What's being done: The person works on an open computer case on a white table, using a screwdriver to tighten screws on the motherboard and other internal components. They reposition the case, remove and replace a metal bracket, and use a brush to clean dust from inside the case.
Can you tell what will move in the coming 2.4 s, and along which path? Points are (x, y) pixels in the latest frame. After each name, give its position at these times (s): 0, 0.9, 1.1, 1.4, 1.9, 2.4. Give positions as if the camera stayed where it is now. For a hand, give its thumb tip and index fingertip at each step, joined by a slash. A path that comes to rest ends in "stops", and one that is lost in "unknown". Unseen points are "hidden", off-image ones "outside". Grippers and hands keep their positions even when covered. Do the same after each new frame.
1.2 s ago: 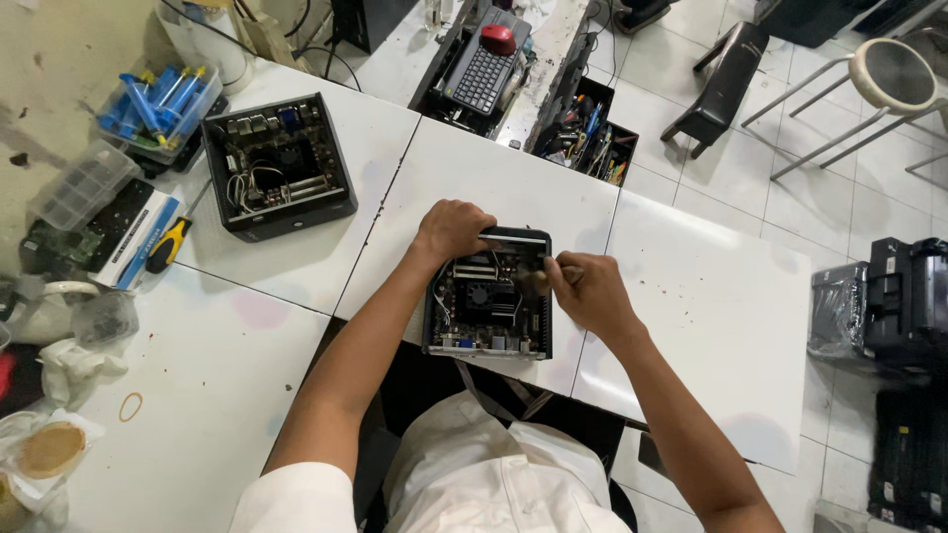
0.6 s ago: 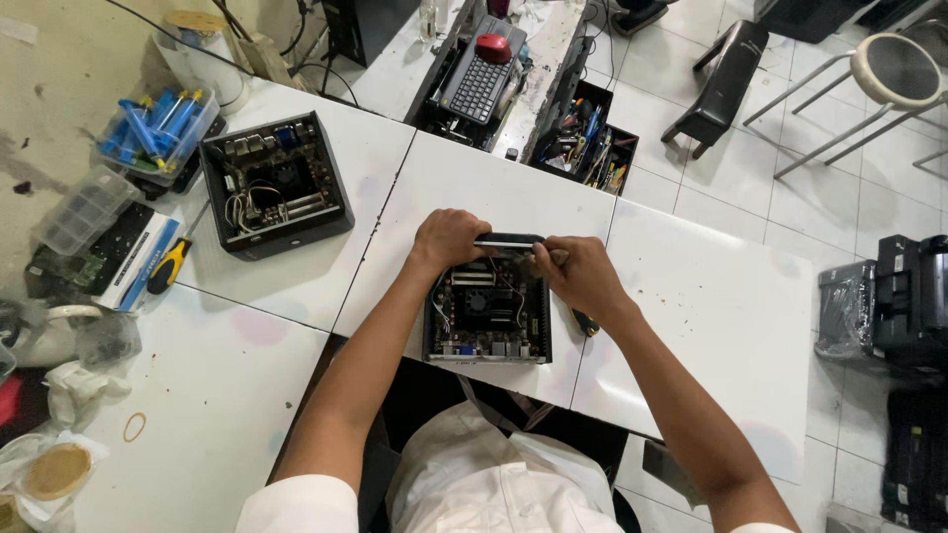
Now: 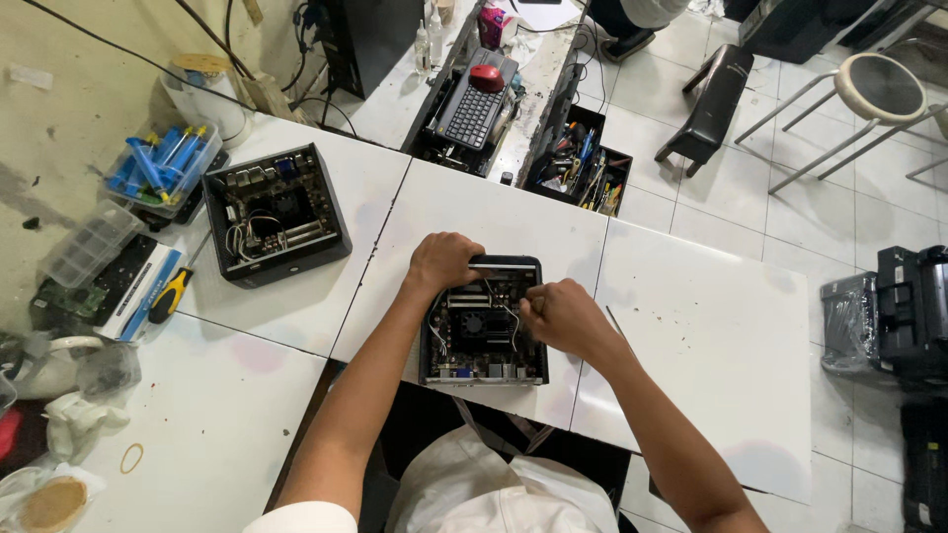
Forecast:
small wooden-handled cleaning brush: (530, 306) (518, 281) (536, 286) (534, 276) (524, 266) (545, 280)
right hand: (523, 298)/(538, 323) (508, 270)/(510, 286) (525, 272)/(529, 290) (516, 270)/(521, 285) (508, 258)/(518, 281) (528, 274)/(542, 298)

